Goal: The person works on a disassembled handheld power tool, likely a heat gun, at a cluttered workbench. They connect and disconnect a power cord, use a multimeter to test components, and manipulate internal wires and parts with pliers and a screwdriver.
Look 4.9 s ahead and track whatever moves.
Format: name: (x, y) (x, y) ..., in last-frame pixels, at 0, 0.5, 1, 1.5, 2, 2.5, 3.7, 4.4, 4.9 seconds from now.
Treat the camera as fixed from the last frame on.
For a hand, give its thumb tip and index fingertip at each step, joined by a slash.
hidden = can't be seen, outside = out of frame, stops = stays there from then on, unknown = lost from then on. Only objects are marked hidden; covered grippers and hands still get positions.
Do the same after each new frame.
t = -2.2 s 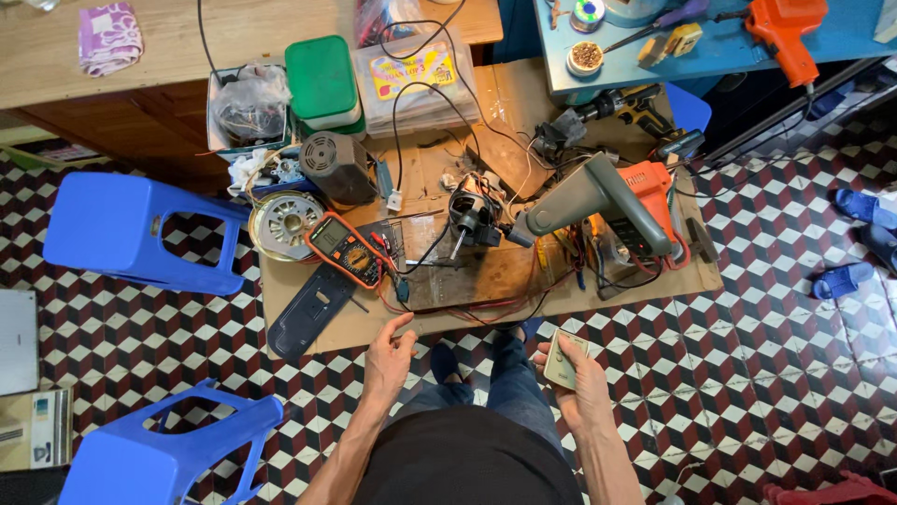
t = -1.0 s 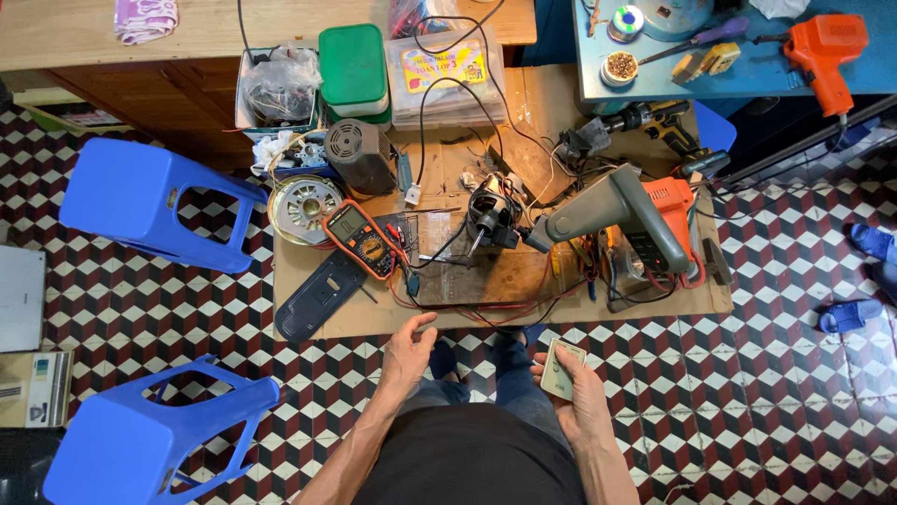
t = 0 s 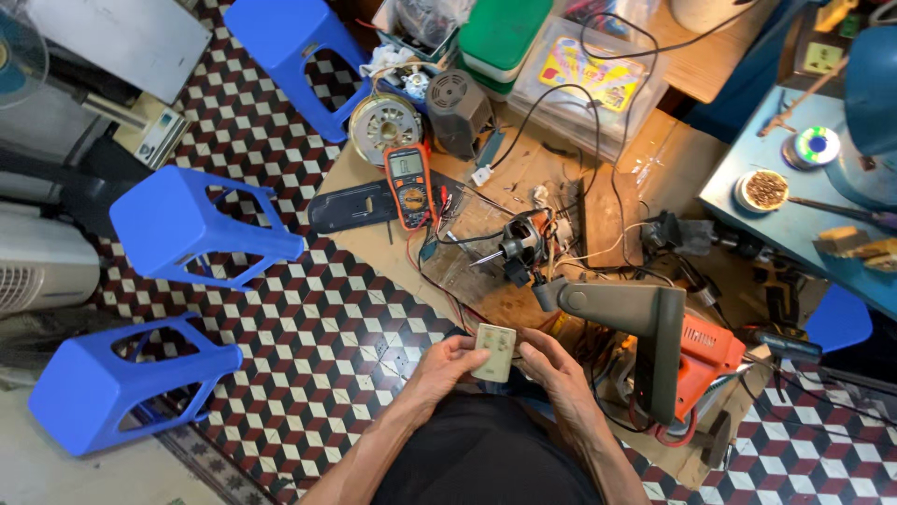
small beige remote control: (493, 352) (462, 281) (459, 293) stops
grey fan body with exposed motor: (596, 303) (596, 303) (596, 303) (603, 316) (603, 317) (618, 324) (621, 318) (619, 329) (624, 331)
left hand: (481, 350)/(482, 344) (457, 283)/(458, 277) (500, 227)/(497, 221) (535, 239)/(524, 233) (533, 241)/(526, 236) (536, 241)/(523, 236) (518, 246)/(515, 253) (510, 278)/(528, 238) (497, 291)/(525, 241)
right hand: (529, 347)/(522, 337) (584, 361)/(578, 358) (579, 323)/(571, 321) (582, 318)/(575, 313) (584, 323)/(575, 312) (596, 331)/(594, 316) (588, 331)/(597, 315) (585, 342)/(577, 325) (573, 343)/(577, 325)

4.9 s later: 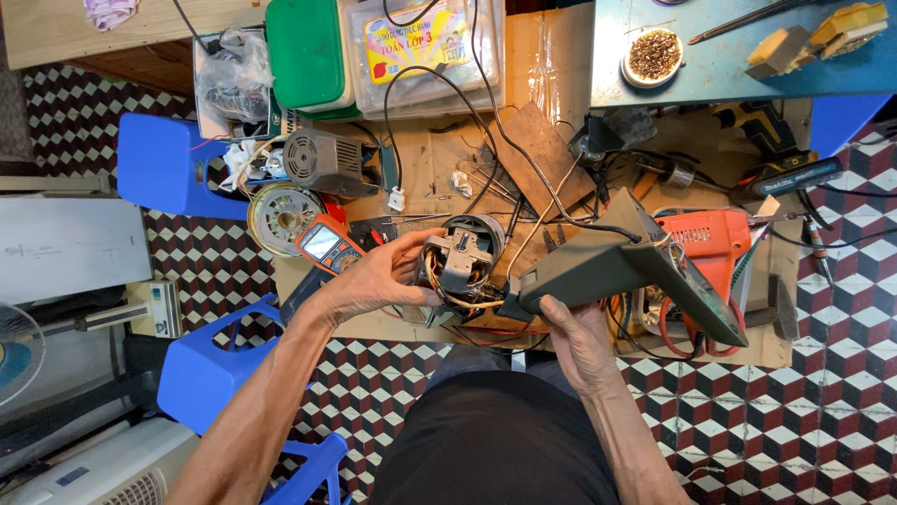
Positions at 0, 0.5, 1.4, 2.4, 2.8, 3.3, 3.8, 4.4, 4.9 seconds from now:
grey fan body with exposed motor: (572, 275) (559, 278) (559, 287) (566, 280) (564, 280) (566, 282) (569, 296) (562, 349) (567, 370)
left hand: (433, 308)/(443, 229) (424, 315)/(437, 242) (415, 325)/(435, 250) (430, 329)/(438, 253) (431, 330)/(438, 254) (445, 312)/(440, 245) (458, 324)/(461, 232) (432, 382)/(457, 277) (430, 400)/(464, 297)
right hand: (545, 301)/(546, 274) (531, 310)/(535, 287) (526, 324)/(534, 297) (543, 316)/(548, 289) (544, 317)/(553, 289) (548, 308)/(548, 289) (554, 314)/(545, 288) (513, 362)/(517, 318) (513, 379)/(522, 334)

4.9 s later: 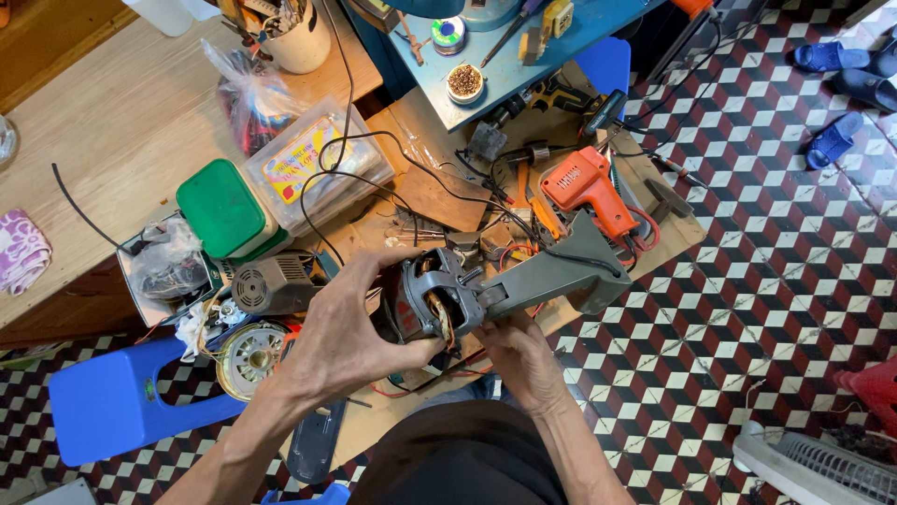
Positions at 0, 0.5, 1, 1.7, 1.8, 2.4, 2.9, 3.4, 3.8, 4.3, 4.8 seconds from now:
grey fan body with exposed motor: (519, 283) (519, 305) (528, 296) (556, 282) (556, 285) (540, 288) (540, 278) (536, 273) (541, 277) (538, 273) (533, 273)
left hand: (427, 346)/(409, 256) (463, 358)/(452, 275) (479, 355)/(468, 270) (495, 333)/(483, 243) (494, 333)/(483, 245) (486, 333)/(472, 248) (492, 314)/(474, 230) (490, 307)/(475, 221) (495, 311)/(480, 225) (493, 311)/(472, 226) (491, 302)/(474, 216)
right hand: (497, 337)/(484, 302) (488, 344)/(483, 323) (499, 338)/(492, 310) (534, 384)/(528, 350) (535, 384)/(530, 351) (530, 387)/(526, 353) (532, 383)/(525, 349) (528, 380)/(519, 349) (529, 385)/(521, 355) (530, 383)/(521, 354) (524, 379)/(515, 349)

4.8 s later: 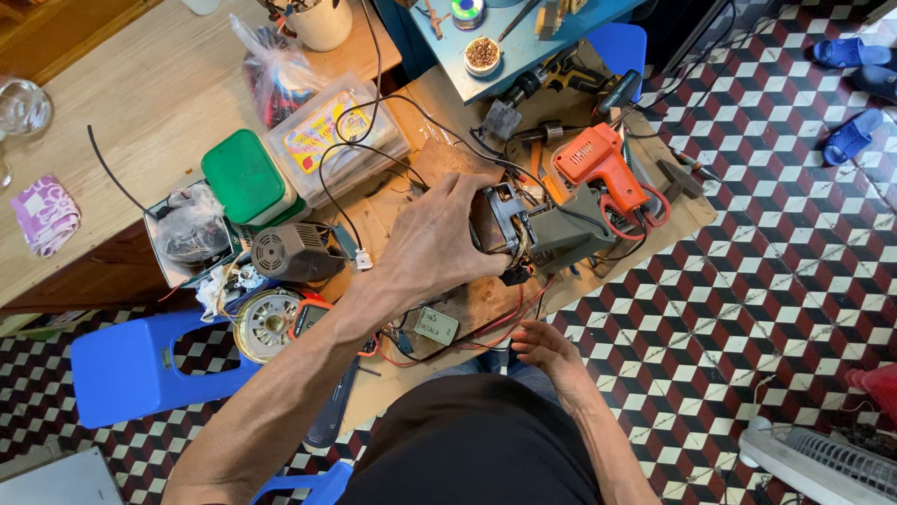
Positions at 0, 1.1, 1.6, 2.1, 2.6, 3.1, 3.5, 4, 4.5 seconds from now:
small beige remote control: (436, 325) hidden (538, 358) (513, 383) (430, 322) stops
grey fan body with exposed motor: (542, 231) (546, 232) (569, 236) (570, 234) (549, 224) (520, 214) (506, 223) (501, 240) (510, 245)
left hand: (501, 259)/(487, 177) (515, 271)/(490, 189) (542, 243)/(509, 161) (549, 234)/(509, 161) (514, 243)/(486, 180) (482, 254)/(451, 189) (443, 266)/(413, 209) (406, 269)/(400, 236) (425, 246)/(416, 224)
right hand: (531, 354)/(522, 326) (416, 333)/(427, 310) (538, 336)/(527, 333) (512, 361)/(502, 358) (468, 320)/(476, 306) (567, 239)/(537, 250) (523, 222)/(519, 216) (505, 228)/(511, 233) (518, 230)/(521, 242)

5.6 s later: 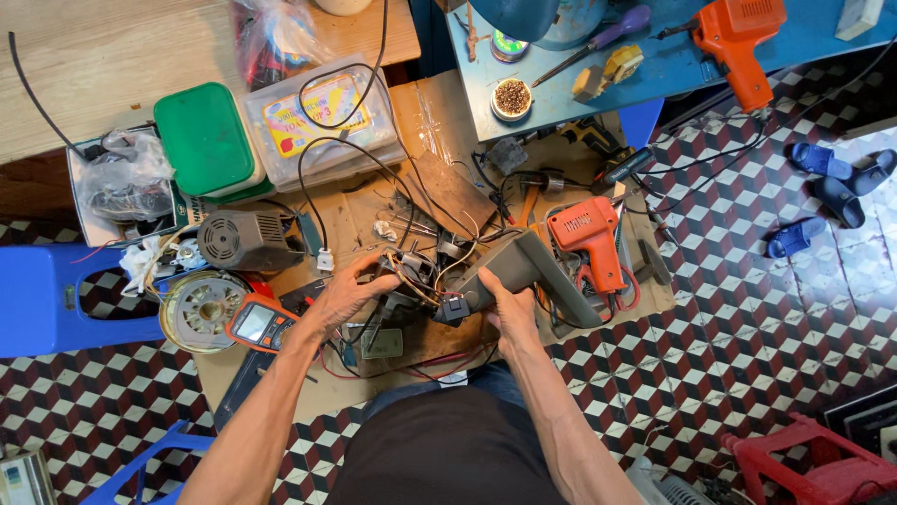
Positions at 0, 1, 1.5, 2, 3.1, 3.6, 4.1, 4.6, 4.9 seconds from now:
grey fan body with exposed motor: (489, 276) (466, 244) (472, 237) (472, 236) (470, 236) (476, 254) (476, 243) (500, 276) (497, 299)
left hand: (394, 282)/(382, 252) (380, 326)/(366, 320) (381, 321)/(372, 318) (383, 316)/(375, 316) (378, 318)/(380, 316) (392, 327)/(381, 332) (350, 258)/(327, 248) outside outside
right hand: (483, 273)/(491, 268) (415, 290)/(417, 240) (388, 289)/(387, 222) (388, 287)/(386, 225) (390, 286)/(388, 222) (460, 273)/(471, 216) (519, 227)/(537, 183) (554, 273)/(578, 245) (562, 307)/(583, 286)

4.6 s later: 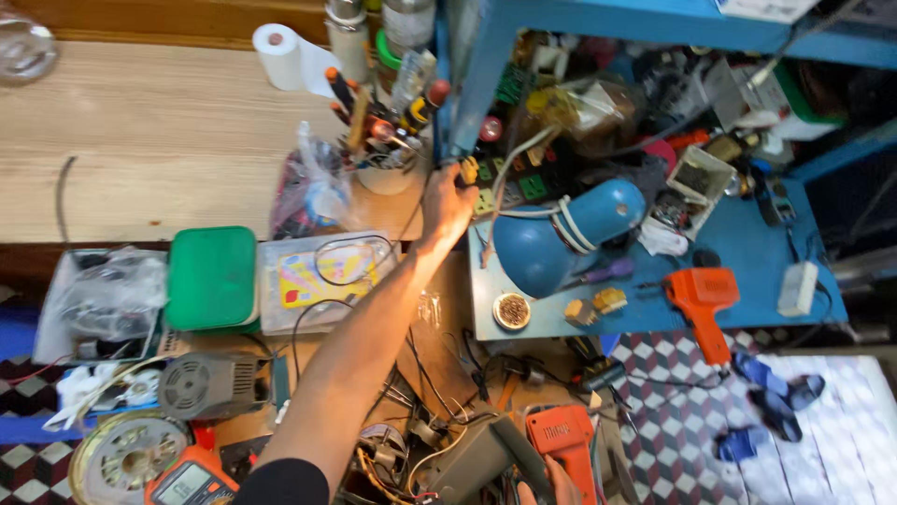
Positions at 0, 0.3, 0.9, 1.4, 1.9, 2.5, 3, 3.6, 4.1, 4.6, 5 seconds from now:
grey fan body with exposed motor: (469, 464) (460, 487) (457, 483) (463, 474) (450, 457) (450, 460) (452, 460) (483, 430) (468, 455) (473, 446) (475, 433)
power cord with yellow plug: (467, 170) (467, 172) (334, 318) (309, 352) (281, 390) stops
left hand: (474, 189)/(458, 167) (475, 180)/(463, 174) (348, 311)/(326, 302) (342, 409)/(302, 366) outside/(326, 438) (372, 491)/(365, 442) (373, 500)/(340, 437) (398, 480)/(377, 410) (358, 501)/(351, 441) (369, 489)/(360, 428) (347, 446)/(325, 402)
right hand: (524, 471)/(551, 443) outside/(550, 487) outside (602, 396)/(618, 369) (503, 444)/(501, 436) (471, 440)/(464, 427) (480, 441)/(465, 424) (514, 433)/(506, 397) (462, 472)/(470, 440) (473, 498)/(482, 452) (426, 277)/(437, 242)

